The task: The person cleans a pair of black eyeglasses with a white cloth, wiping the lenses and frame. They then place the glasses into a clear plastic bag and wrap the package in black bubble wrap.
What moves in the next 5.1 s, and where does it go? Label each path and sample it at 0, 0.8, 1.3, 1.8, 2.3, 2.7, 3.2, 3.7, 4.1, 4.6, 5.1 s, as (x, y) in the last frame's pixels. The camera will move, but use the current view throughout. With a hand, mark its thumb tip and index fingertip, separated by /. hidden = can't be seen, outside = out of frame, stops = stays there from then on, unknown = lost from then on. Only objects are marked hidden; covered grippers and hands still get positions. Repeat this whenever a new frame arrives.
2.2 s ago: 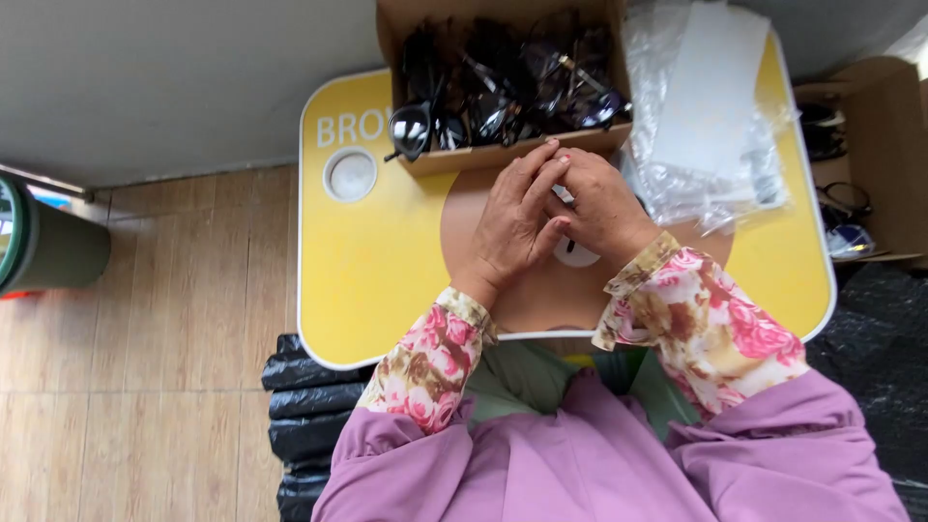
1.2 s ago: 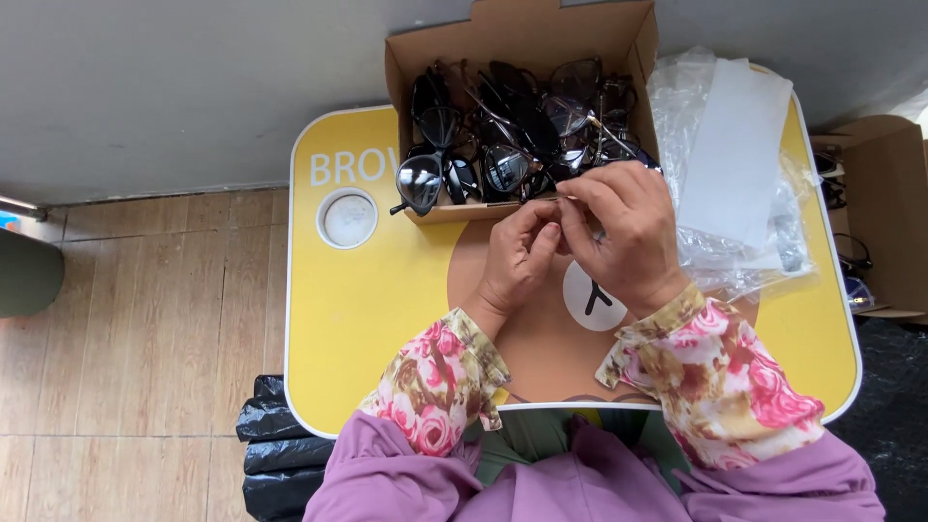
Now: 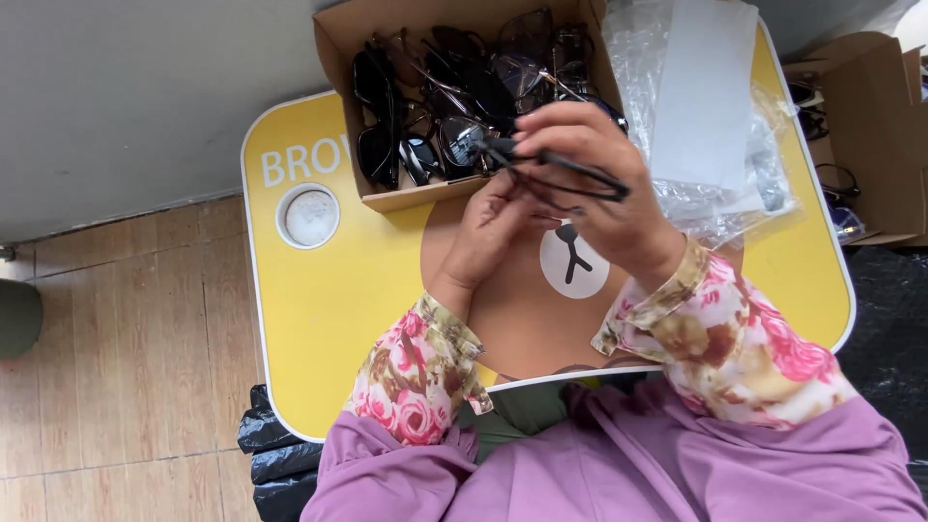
black eyeglasses: (554, 171) (517, 212) (518, 216) (515, 214) (515, 221) (517, 228) (516, 225) (519, 218) (521, 223) (526, 218) (530, 217)
light gray cleaning cloth: hidden (624, 206) (584, 190) (585, 178) (547, 195) (544, 180) (547, 192) (526, 220) (554, 190) (550, 194) (573, 182)
left hand: (530, 195)/(540, 176) (506, 186)/(551, 172) (499, 183)/(546, 165) (496, 181)/(547, 165) (497, 191)/(533, 172) (504, 194)/(536, 191) (505, 194)/(537, 185) (505, 185)/(542, 173) (507, 189)/(541, 181) (521, 197)/(541, 169) (536, 202)/(539, 154)
right hand: (528, 169)/(516, 152) (599, 205)/(615, 184) (586, 186)/(580, 182) (615, 164)/(605, 169) (550, 220)/(537, 210) (550, 214)/(536, 167) (550, 220)/(538, 186) (538, 245)/(519, 219) (564, 201)/(550, 181) (557, 211)/(547, 185) (571, 206)/(581, 155)

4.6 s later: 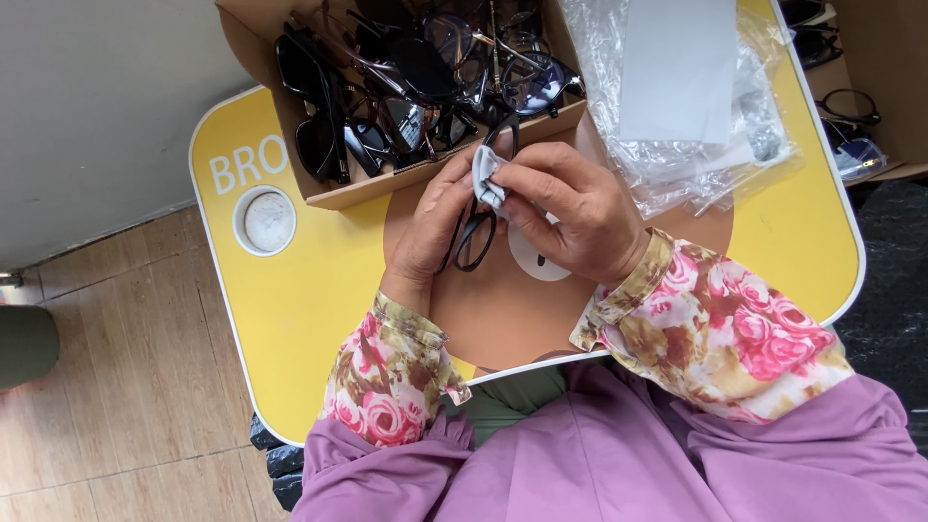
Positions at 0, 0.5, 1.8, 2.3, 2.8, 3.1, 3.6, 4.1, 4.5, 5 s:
black eyeglasses: (484, 199) (485, 199) (491, 196) (490, 211) (496, 205) (520, 205) (514, 204) (490, 210) (437, 233) (454, 209)
light gray cleaning cloth: (490, 177) (518, 158) (549, 169) (516, 205) (538, 201) (556, 185) (577, 171) (584, 179) (574, 219) (560, 230)
left hand: (475, 178)/(496, 142) (488, 182)/(487, 127) (483, 233)/(456, 177) (466, 221)/(476, 204) (451, 210)/(465, 207) (472, 218)/(486, 214) (486, 216)/(491, 207) (428, 209)/(438, 200) (337, 212)/(342, 192) (367, 224)/(344, 165)
right hand: (502, 195)/(485, 167) (519, 185)/(523, 126) (539, 149)/(533, 128) (496, 202)/(487, 166) (513, 184)/(508, 164) (544, 169)/(531, 146) (555, 152)/(546, 134) (578, 114)/(567, 115) (529, 191)/(517, 194) (518, 201)/(506, 201)

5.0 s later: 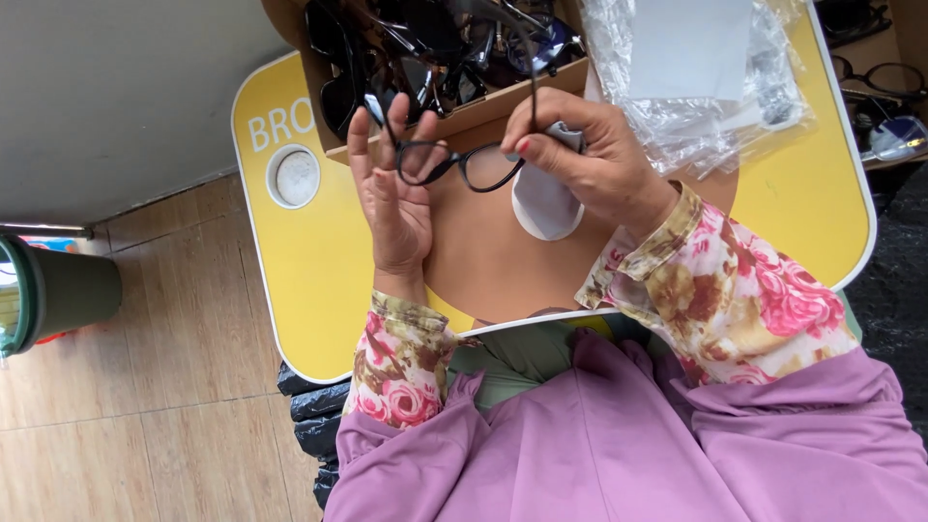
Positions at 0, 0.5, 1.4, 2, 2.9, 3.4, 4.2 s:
black eyeglasses: (457, 158) (450, 169) (459, 205) (467, 209) (469, 198) (482, 199) (487, 175)
light gray cleaning cloth: (551, 177) (541, 203) (527, 174) (443, 163) (474, 162) (488, 155) (498, 133)
left hand: (379, 171)/(362, 118) (399, 172)/(383, 111) (417, 134)/(474, 124) (414, 131)/(479, 124) (442, 132)/(496, 103) (444, 135)/(497, 107) (459, 144)/(487, 113)
right hand: (512, 147)/(502, 148) (504, 173)/(489, 165) (540, 185)/(520, 171) (465, 207)/(434, 169) (464, 177)/(492, 121) (474, 146)/(493, 135) (474, 141)/(497, 105)

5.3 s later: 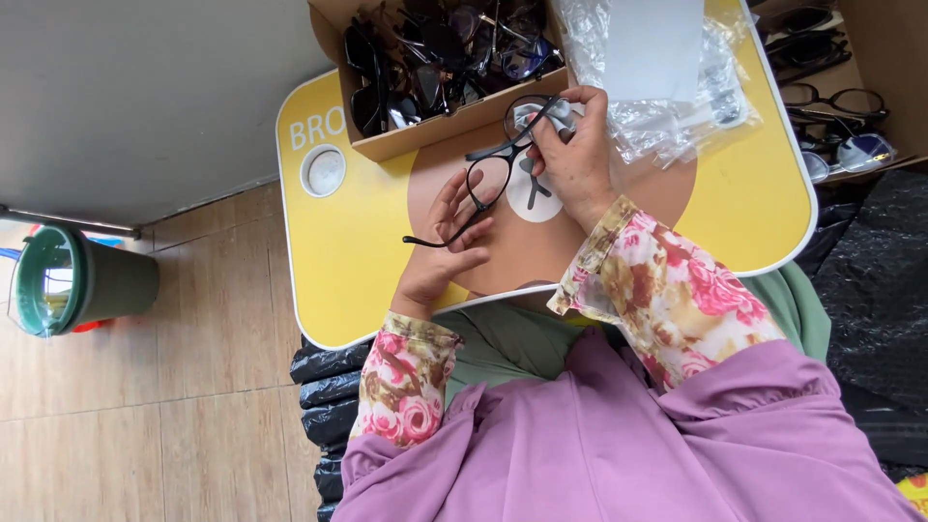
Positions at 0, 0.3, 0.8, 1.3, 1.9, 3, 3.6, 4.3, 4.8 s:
black eyeglasses: (510, 149) (507, 160) (484, 161) (488, 167) (487, 165) (483, 160) (485, 161) (491, 166) (492, 169)
light gray cleaning cloth: (545, 119) (537, 126) (501, 143) (489, 161) (488, 156) (464, 182) (475, 183) (502, 152) (503, 141)
left hand: (487, 251)/(466, 173) (510, 217)/(488, 170) (492, 200)/(468, 158) (488, 198)/(470, 154) (494, 198)/(469, 157) (484, 204)/(465, 154) (483, 204)/(470, 158) (495, 201)/(473, 157) (499, 199)/(472, 154)
right hand: (536, 119)/(562, 101) (529, 126)/(558, 117) (501, 153)/(505, 132) (488, 164)/(492, 162) (491, 163)/(495, 152) (476, 199)/(466, 182) (484, 197)/(474, 187) (515, 169)/(497, 144) (509, 172)/(494, 144)

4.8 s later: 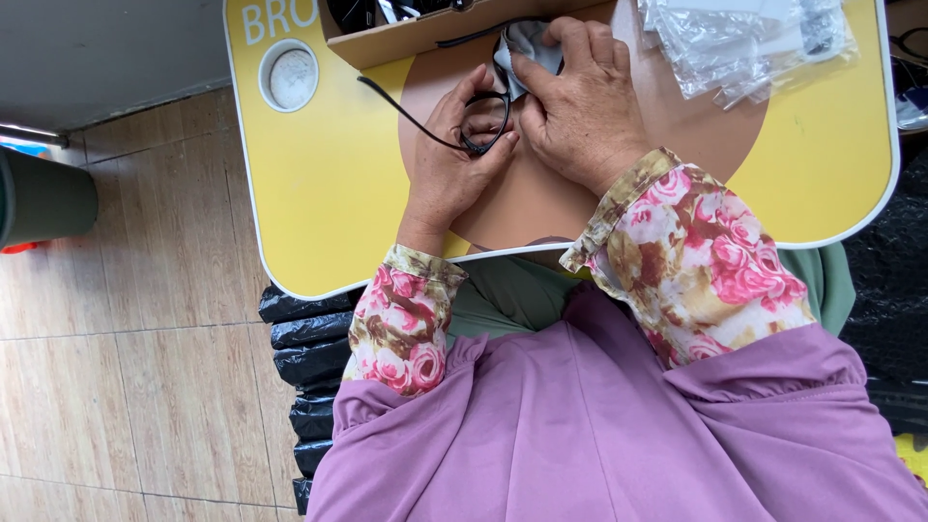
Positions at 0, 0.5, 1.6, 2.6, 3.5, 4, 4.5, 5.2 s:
black eyeglasses: (508, 93) (509, 94) (509, 97) (492, 93) (508, 91) (508, 104) (498, 127) (491, 121)
light gray cleaning cloth: (526, 55) (537, 61) (520, 54) (562, 93) (553, 86) (549, 94) (522, 107) (536, 122)
left hand: (513, 132)/(485, 70) (509, 134)/(488, 71) (506, 134)/(489, 75) (497, 131)/(481, 80) (483, 159)/(485, 76) (491, 150)/(482, 76) (481, 127)/(473, 70) (472, 121)/(462, 64)
right hand: (530, 98)/(515, 58) (528, 89)/(522, 72) (524, 99)/(513, 49) (542, 70)/(556, 37) (555, 41)/(553, 24) (548, 53)/(536, 26) (517, 92)/(490, 53) (510, 115)/(498, 92)

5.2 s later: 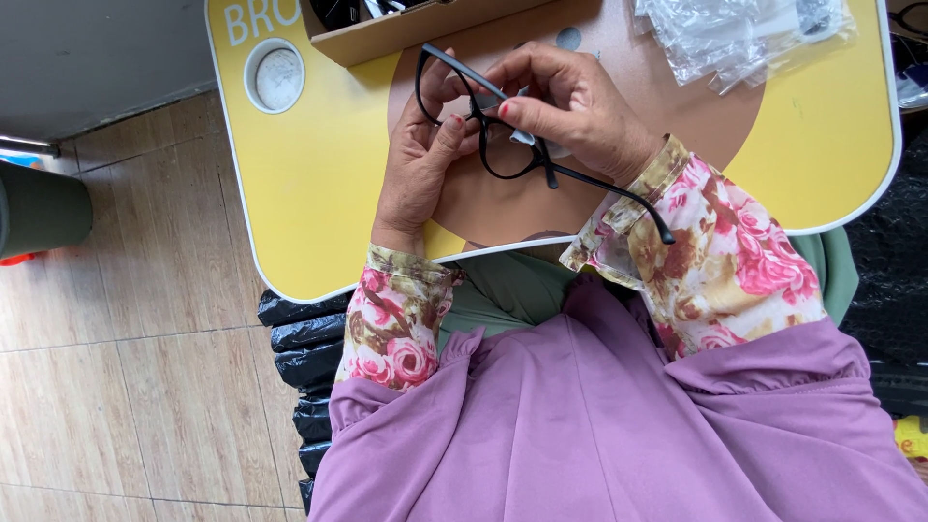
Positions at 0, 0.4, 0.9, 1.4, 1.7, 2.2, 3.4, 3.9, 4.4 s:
black eyeglasses: (480, 116) (476, 115) (441, 107) (412, 98) (434, 103) (452, 101) (456, 70) (434, 97) (405, 117)
light gray cleaning cloth: (519, 119) (526, 112) (523, 125) (504, 137) (504, 137) (504, 137) (504, 137) (504, 137) (493, 111)
left hand: (461, 116)/(449, 57) (451, 113)/(446, 56) (390, 93)/(392, 49) (333, 97)/(357, 54) (353, 99)/(387, 54) (347, 127)/(412, 60) (422, 94)/(437, 67) (415, 93)/(415, 64) (395, 91)/(383, 48)
right hand: (498, 109)/(486, 86) (484, 133)/(478, 95) (511, 82)/(485, 80) (512, 97)/(479, 75) (497, 112)/(477, 84) (494, 102)/(488, 79) (477, 111)/(479, 105) (484, 129)/(478, 113) (506, 141)/(502, 109)

